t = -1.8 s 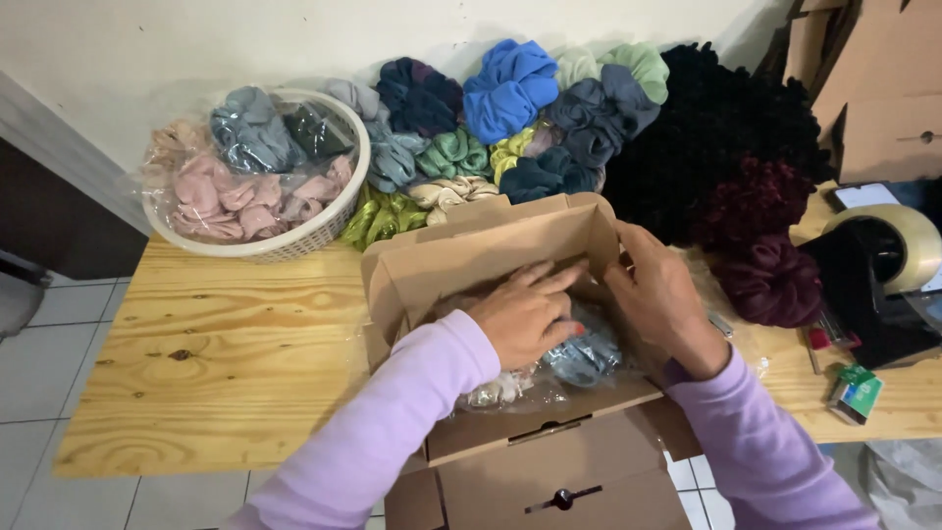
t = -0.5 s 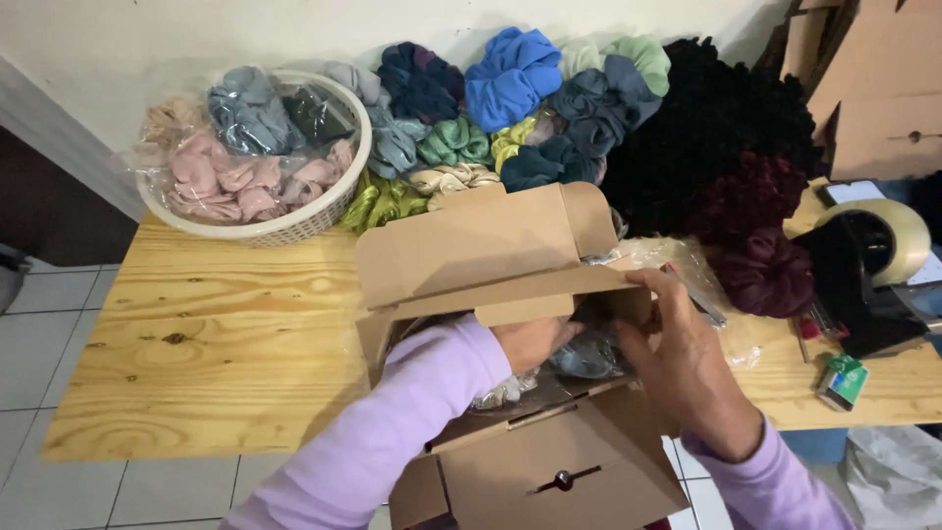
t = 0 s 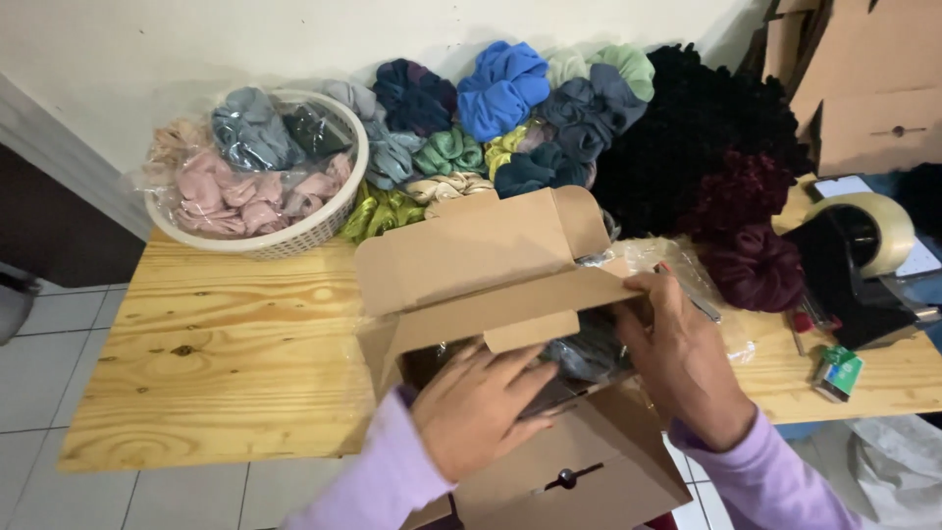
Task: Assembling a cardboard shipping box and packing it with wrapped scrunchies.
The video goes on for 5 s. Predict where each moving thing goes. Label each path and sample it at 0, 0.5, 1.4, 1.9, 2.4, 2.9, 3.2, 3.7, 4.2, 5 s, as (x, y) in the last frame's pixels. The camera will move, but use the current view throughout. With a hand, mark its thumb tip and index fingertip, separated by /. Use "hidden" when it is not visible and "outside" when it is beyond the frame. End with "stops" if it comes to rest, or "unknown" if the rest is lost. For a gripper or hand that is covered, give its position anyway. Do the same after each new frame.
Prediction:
folded cardboard box: (518, 350) (503, 342) (527, 333) (536, 331) (531, 325) (540, 333) (523, 331) (525, 325) (526, 327) (531, 315)
left hand: (553, 422)/(553, 367) (427, 390)/(380, 341) (415, 356)/(385, 300) (406, 348)/(399, 297) (405, 329)/(404, 292) (432, 345)/(420, 305) (426, 360)/(435, 318) (472, 379)/(440, 310) (478, 382)/(449, 320) (471, 370)/(449, 307)
right hand: (621, 310)/(635, 285) (587, 342)/(597, 314) (434, 309)/(407, 321) (441, 309)/(423, 335) (419, 359)/(417, 355) (487, 408)/(456, 349) (587, 383)/(578, 327) (556, 378)/(564, 340) (557, 388)/(542, 313) (615, 356)/(598, 309)

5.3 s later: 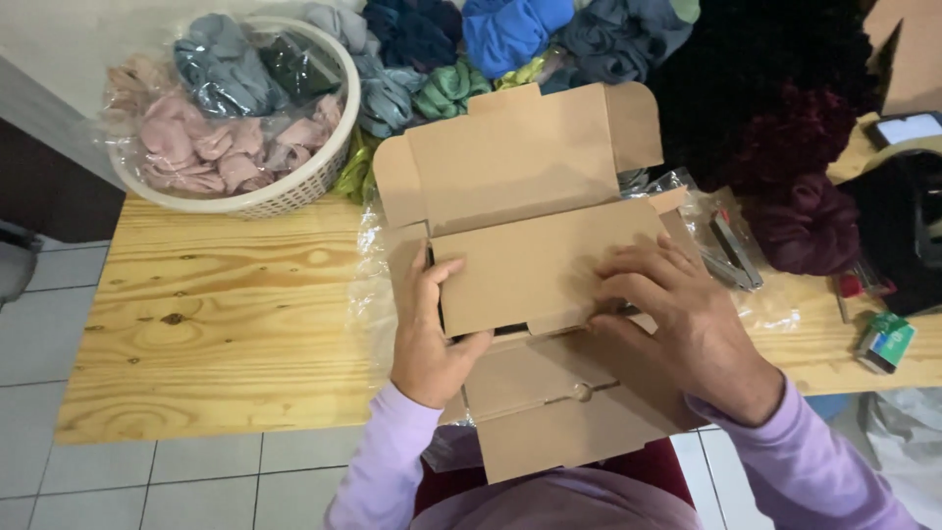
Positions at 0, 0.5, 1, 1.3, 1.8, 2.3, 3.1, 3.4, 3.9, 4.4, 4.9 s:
folded cardboard box: (548, 272) (548, 272) (551, 267) (550, 268) (553, 271) (546, 268) (529, 273) (524, 281) (61, 304) (91, 355) (162, 325)
die-cut cardboard mailer box: (515, 159) (515, 159) (515, 159) (515, 159) (515, 159) (515, 159) (515, 159) (538, 354) (536, 321) stops
left hand: (486, 330)/(459, 265) (494, 338)/(458, 262) (498, 333)/(453, 260) (504, 333)/(455, 255) (492, 324)/(460, 257) (486, 318)/(418, 247) (451, 306)/(382, 232) (433, 303)/(389, 236) outside (77, 434)/outside (104, 418)/outside
right hand: (592, 323)/(603, 299) (571, 324)/(597, 310) (578, 316)/(590, 313) (596, 326)/(593, 290) (585, 315)/(589, 296) (593, 356)/(578, 269) (672, 256)/(666, 205) (654, 207)/(645, 191) (699, 231)/(708, 196) (745, 400)/(697, 248) (693, 335)/(684, 294)

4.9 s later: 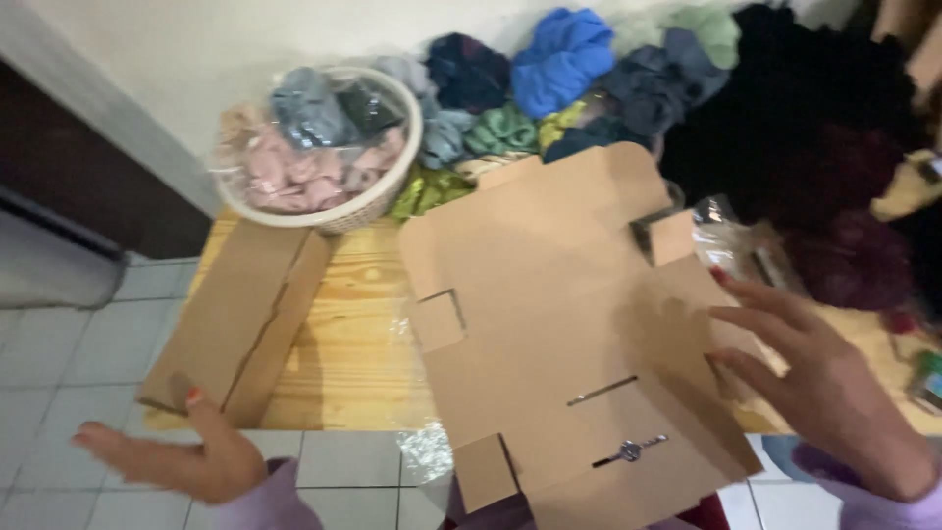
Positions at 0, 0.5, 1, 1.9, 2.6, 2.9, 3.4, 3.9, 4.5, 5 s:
die-cut cardboard mailer box: (567, 339) (556, 336) (537, 253) (537, 265) (539, 274) stops
empty clear plastic bag: (424, 453) (424, 453) (424, 453) (424, 453) (424, 453) (485, 483) (529, 482) (732, 346) (893, 133) (886, 139)
left hand: (189, 397)/(93, 436) (462, 466)/(434, 437) (392, 331)/(418, 303) (411, 334)/(418, 325) (413, 330)/(422, 327) (413, 328)/(414, 331) (416, 327)/(417, 327) (413, 333)/(421, 328) (415, 341)/(420, 332) (418, 340)/(427, 336)
right hand: (718, 357)/(709, 317) (698, 529)/(646, 413) (612, 393)/(593, 361) (633, 465)/(631, 398) (569, 427)/(528, 408) (542, 520)/(496, 499) (530, 518)/(533, 465) (793, 371)/(727, 359) (823, 217)/(826, 146) (622, 427)/(601, 393)

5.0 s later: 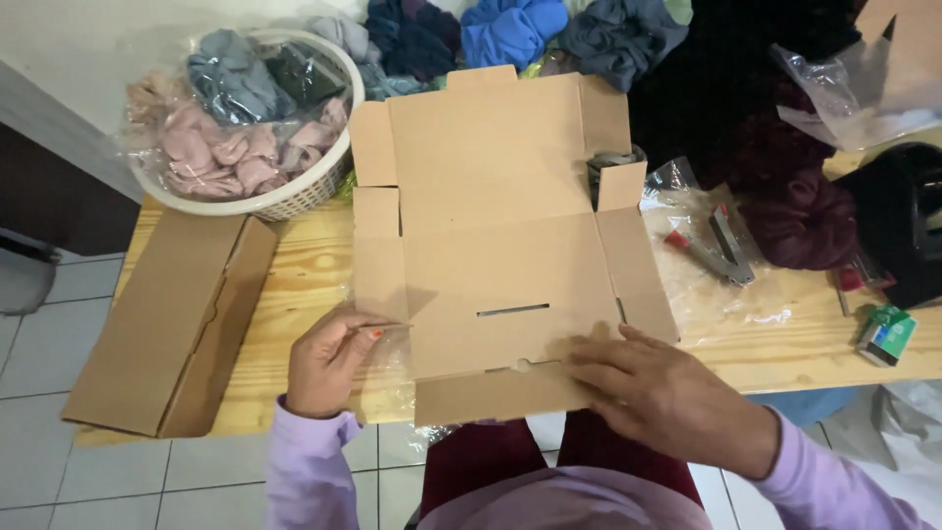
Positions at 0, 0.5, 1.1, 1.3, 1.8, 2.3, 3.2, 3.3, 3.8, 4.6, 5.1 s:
die-cut cardboard mailer box: (503, 250) (505, 234) (504, 260) (516, 262) (512, 247) (518, 240) (514, 205) (513, 208) (510, 200) (514, 203) (493, 215)
left hand: (377, 328)/(387, 323) (383, 334)/(397, 325) (379, 324)/(375, 346) (396, 326)/(405, 316) (452, 316)/(440, 315) (477, 395)/(462, 315) (461, 339)/(440, 358) (454, 309)/(452, 304) (456, 294)/(463, 276) (470, 316)/(441, 317) (470, 322)/(447, 317)
right hand: (591, 402)/(569, 370) (630, 335)/(624, 323) (677, 346)/(668, 309) (672, 296)/(669, 283) (589, 317)/(603, 320) (586, 367)/(581, 300) (610, 311)/(598, 283) (605, 287)/(595, 264) (570, 319)/(576, 266) (560, 321)/(563, 290) (384, 123)/(396, 115)

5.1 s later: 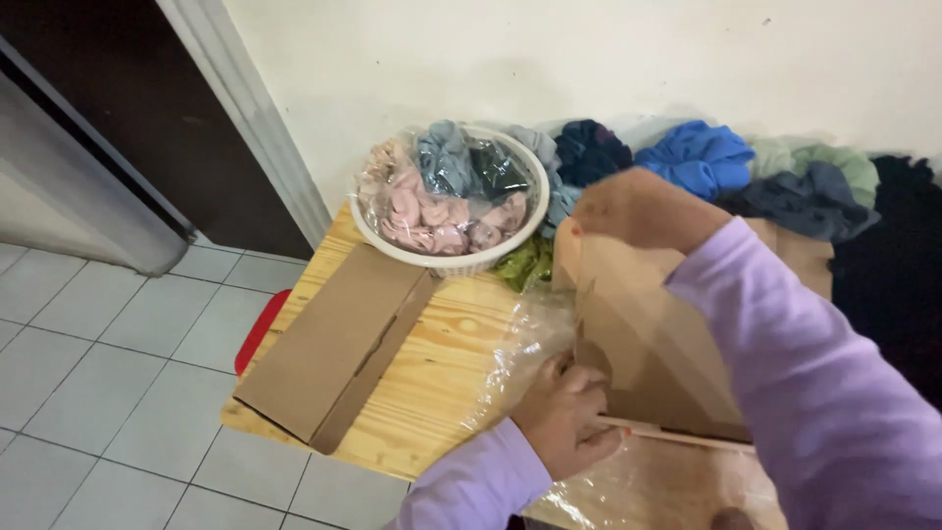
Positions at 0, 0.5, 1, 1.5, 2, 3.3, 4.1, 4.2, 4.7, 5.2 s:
die-cut cardboard mailer box: (670, 339) (690, 311) (699, 315) (697, 312) (685, 317) (685, 333) stops
wrapped dark green scrunchie: (497, 168) (497, 168) (482, 165) (485, 166) (533, 116) (623, 369) (639, 382) (638, 383) (621, 391) (633, 383)
left hand: (621, 434)/(593, 421) (620, 435)/(602, 404) (619, 433)/(608, 411) (619, 431)/(614, 410) (619, 431)/(598, 406) (622, 405)/(616, 359) (625, 396)/(632, 359) stops
right hand: (575, 228)/(583, 223) (512, 160)/(523, 154) (480, 188)/(507, 179) (495, 189)/(500, 158) (555, 132)/(565, 92) (643, 407)/(623, 389) (580, 260)/(561, 242) (554, 235)/(528, 215) (515, 234)/(482, 189) (535, 184)/(503, 172)

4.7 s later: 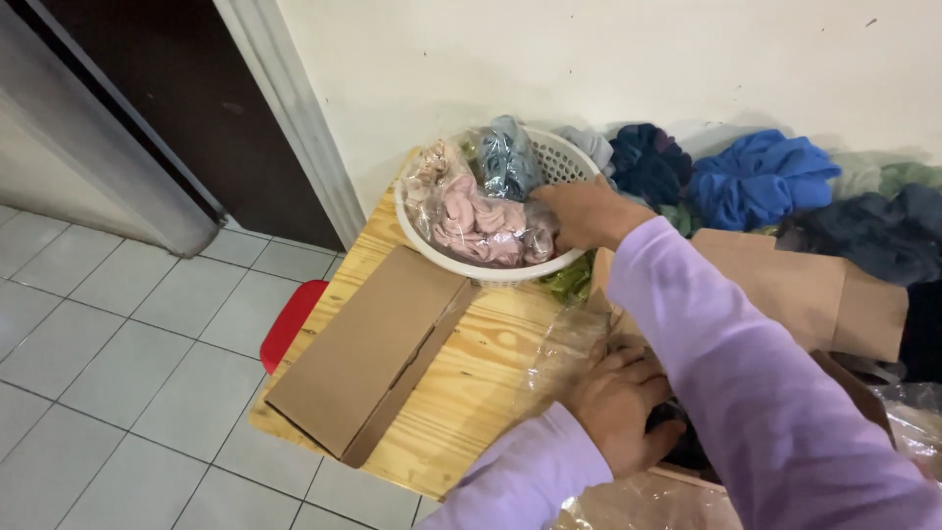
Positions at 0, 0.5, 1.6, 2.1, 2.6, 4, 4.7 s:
wrapped dark green scrunchie: (680, 430) (695, 422) (710, 421) (705, 444) (705, 444) (703, 423) (634, 375)
wrapped pink scrunchie: (542, 228) (551, 214) (599, 210) (767, 310) (798, 425) (834, 420) (777, 444)
left hand: (680, 433)/(681, 386) (680, 430)/(684, 391) (682, 428)/(692, 368) (734, 386)/(685, 330) (736, 360)/(736, 348) (752, 445)/(726, 359) (757, 487)/(757, 413)
right hand: (564, 246)/(530, 194) (591, 194)/(555, 178) (612, 212)/(638, 214) (785, 305)/(769, 270) (867, 403)/(857, 329) (875, 478)/(820, 398) (796, 487)/(740, 413)

